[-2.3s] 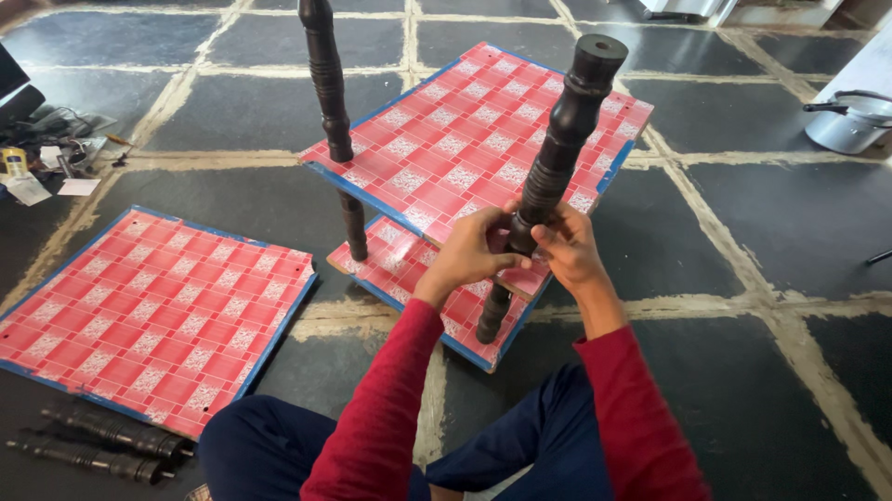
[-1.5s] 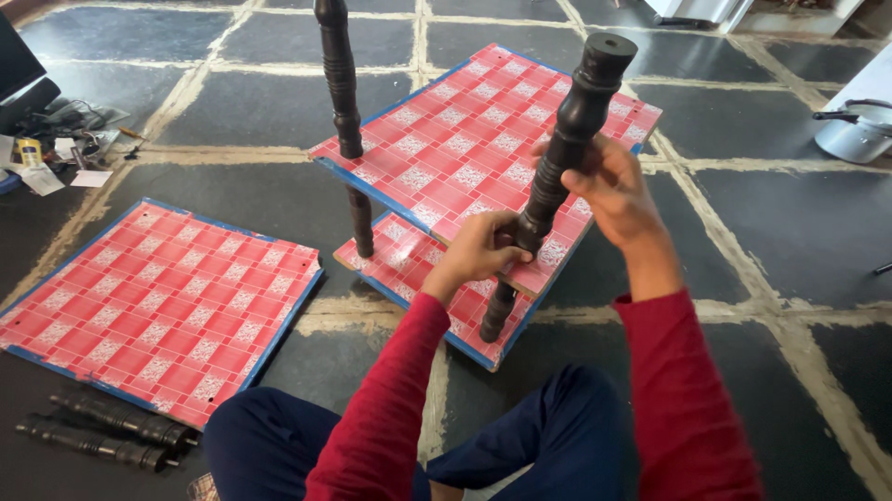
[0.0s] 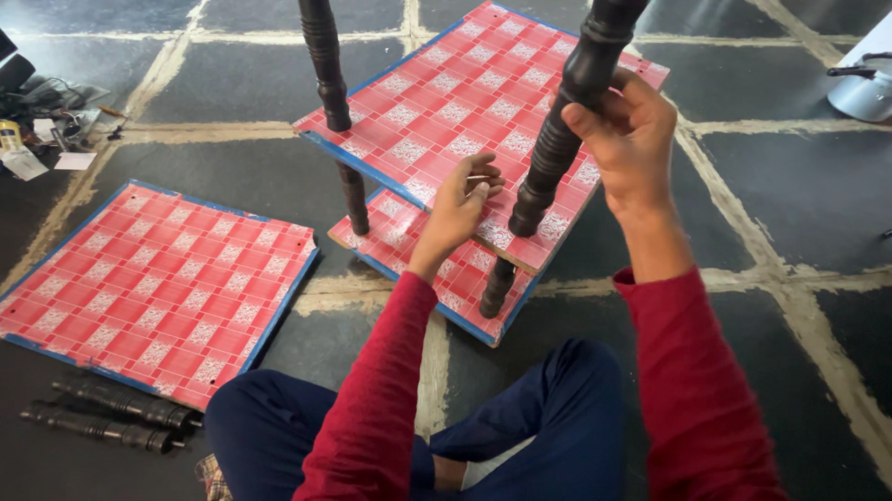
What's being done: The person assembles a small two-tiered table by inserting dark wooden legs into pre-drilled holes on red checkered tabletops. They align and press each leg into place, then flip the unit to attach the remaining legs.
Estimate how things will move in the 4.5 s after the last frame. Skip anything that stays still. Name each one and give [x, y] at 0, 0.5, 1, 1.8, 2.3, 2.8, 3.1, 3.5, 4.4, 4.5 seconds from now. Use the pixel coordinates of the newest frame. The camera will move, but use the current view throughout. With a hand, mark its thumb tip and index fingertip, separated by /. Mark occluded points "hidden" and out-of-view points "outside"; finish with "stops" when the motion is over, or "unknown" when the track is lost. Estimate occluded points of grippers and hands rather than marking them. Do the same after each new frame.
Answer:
dark turned wooden leg: [567, 111] [567, 121] [568, 131] [569, 129] [564, 131] [566, 130] [566, 128] [565, 123] stops
left hand: [483, 183]/[493, 156] [486, 192]/[497, 160] [479, 199]/[492, 153] [481, 199]/[493, 154] [477, 200]/[492, 154] [475, 202]/[493, 153] [475, 203]/[493, 152] [475, 200]/[493, 155] [479, 202]/[501, 170] [479, 203]/[501, 173]
right hand: [564, 110]/[578, 77] [590, 115]/[578, 68] [565, 120]/[589, 82] [574, 128]/[576, 93] [547, 121]/[580, 91] [572, 122]/[571, 87] [558, 117]/[576, 82] [564, 115]/[569, 80] [564, 121]/[562, 85] [572, 124]/[561, 82]

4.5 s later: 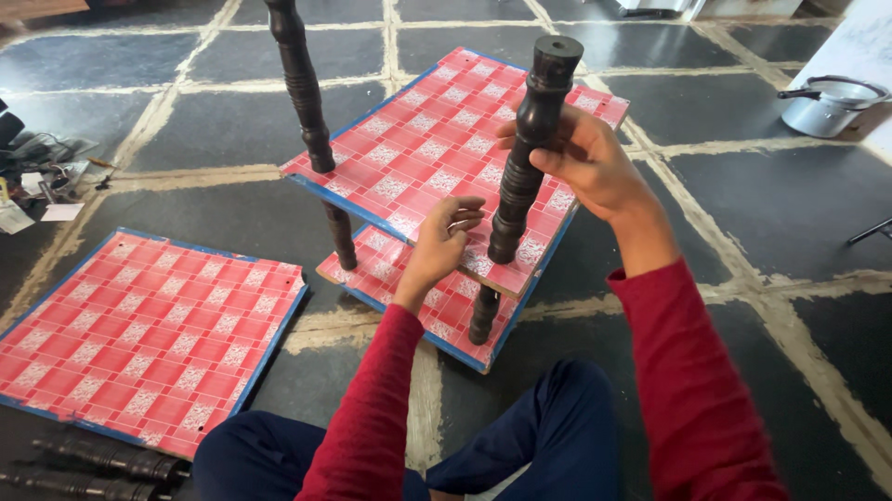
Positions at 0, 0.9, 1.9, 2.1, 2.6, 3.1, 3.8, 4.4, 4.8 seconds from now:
left hand: [459, 233]/[479, 204] [462, 237]/[483, 205] [512, 265]/[494, 235] stops
right hand: [534, 159]/[522, 122] [527, 156]/[528, 123] [521, 149]/[532, 115] [529, 161]/[523, 118] [512, 156]/[543, 127] [530, 164]/[523, 122] [513, 153]/[532, 120] [515, 153]/[541, 119] [529, 165]/[527, 125]

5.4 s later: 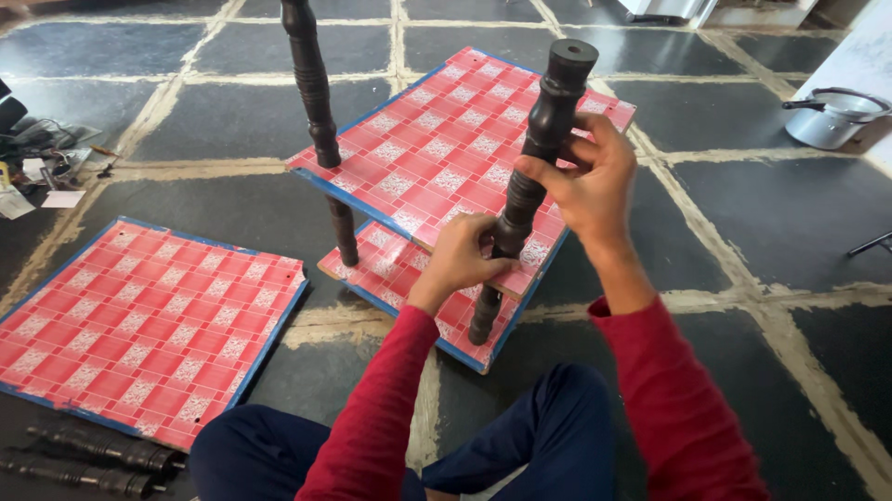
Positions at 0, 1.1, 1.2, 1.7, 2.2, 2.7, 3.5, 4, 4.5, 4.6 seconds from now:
left hand: [513, 265]/[498, 240] [519, 265]/[497, 235] [518, 266]/[495, 237] [515, 269]/[499, 230] [457, 234]/[469, 194] [459, 224]/[464, 192] [462, 228]/[465, 195] [459, 230]/[465, 195] [473, 215]/[477, 192] [469, 181]/[483, 171]
right hand: [521, 162]/[553, 127] [522, 156]/[538, 126] [535, 162]/[535, 125] [525, 162]/[546, 126] [542, 169]/[537, 131] [524, 161]/[540, 131] [509, 160]/[513, 165] [506, 172]/[510, 162] [504, 165]/[508, 167] [500, 167]/[508, 170]

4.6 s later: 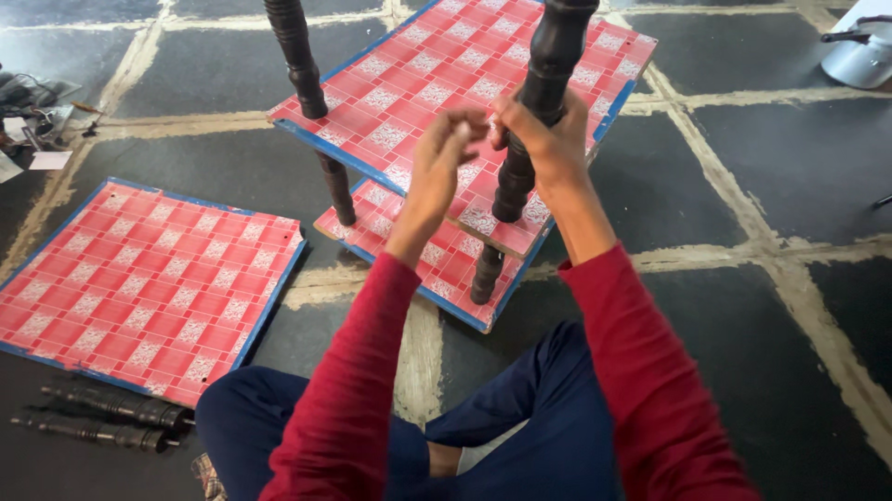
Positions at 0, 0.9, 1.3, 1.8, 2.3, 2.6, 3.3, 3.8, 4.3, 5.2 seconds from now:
left hand: [466, 124]/[481, 113] outside/[598, 27] [630, 7]/[607, 29] [480, 88]/[496, 62] [474, 192]/[493, 171] [469, 186]/[485, 160] [465, 186]/[483, 161] [466, 185]/[483, 162] [491, 200]/[496, 175] [432, 189]/[416, 161]
right hand: [499, 104]/[508, 108] [491, 148]/[501, 146] [489, 149]/[500, 148] [486, 154]/[498, 163] [495, 145]/[499, 163] [501, 171]/[501, 161] [494, 155]/[498, 163] [498, 147]/[497, 162] [508, 167]/[500, 135] [565, 118]/[549, 106]

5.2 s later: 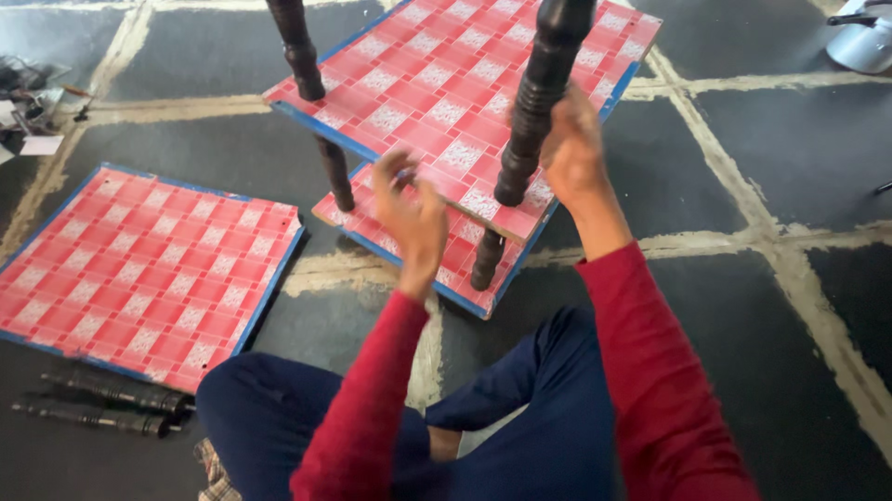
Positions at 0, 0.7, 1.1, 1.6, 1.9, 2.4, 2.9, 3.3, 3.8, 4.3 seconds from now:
dark turned wooden leg: [541, 86] [509, 119] [491, 147] [448, 138] [403, 129] [323, 62] [277, 45] [280, 46] [250, 31] [220, 25]
red checkered two-tier table: [460, 86] [460, 91] [465, 75] [481, 78] [470, 89] [490, 82] [465, 75] [472, 79] [474, 92] [449, 108]
left hand: [424, 178]/[407, 149] [492, 256]/[476, 233] [486, 233]/[479, 220] [453, 224]/[447, 201] [405, 220]/[421, 217] [330, 160]/[354, 150] [308, 143]/[330, 152] [309, 141]/[336, 162] [275, 116]/[302, 124] [235, 88]/[247, 101]
right hand: [560, 104]/[543, 92] [603, 91]/[595, 92] [604, 62]/[596, 58] [606, 77]/[603, 70] [593, 97]/[602, 90] [586, 131]/[612, 123] [596, 162]/[628, 140] [590, 157]/[601, 148] [581, 197]/[606, 190] [533, 238]/[546, 235]

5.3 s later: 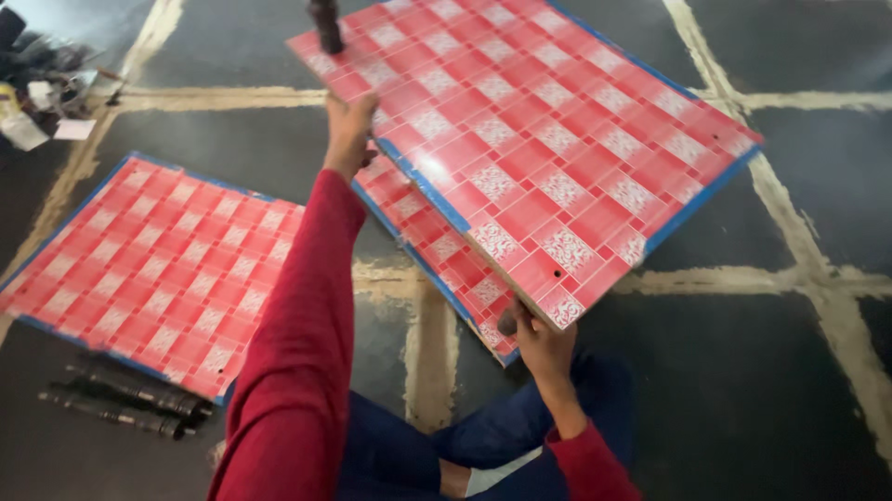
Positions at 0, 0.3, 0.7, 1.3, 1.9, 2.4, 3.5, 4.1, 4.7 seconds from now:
dark turned wooden leg: [323, 17] [334, 32] hidden hidden hidden hidden hidden hidden hidden
red checkered two-tier table: [523, 139] [525, 135] [523, 157] [532, 178] [542, 163] [437, 184] [368, 268] [368, 268] [597, 180]
dark turned wooden leg: [116, 413] [116, 413] [116, 413] [116, 413] [116, 413] [116, 413] [63, 434] [403, 244] [655, 146]
left hand: [372, 100]/[346, 92] [413, 135]/[393, 121] [471, 248]/[482, 250] [470, 289]/[476, 270] [469, 272]/[472, 263] [446, 273]/[443, 253] [125, 432]/[134, 434] [424, 368]/[378, 314] [526, 279]/[505, 251]
right hand: [514, 303]/[522, 295] [513, 302]/[521, 291] [494, 313]/[500, 301] [468, 317]/[473, 304] [476, 314]/[483, 296] [442, 329]/[475, 312] [268, 442]/[263, 428] [431, 376]/[401, 324] [646, 172]/[641, 129]

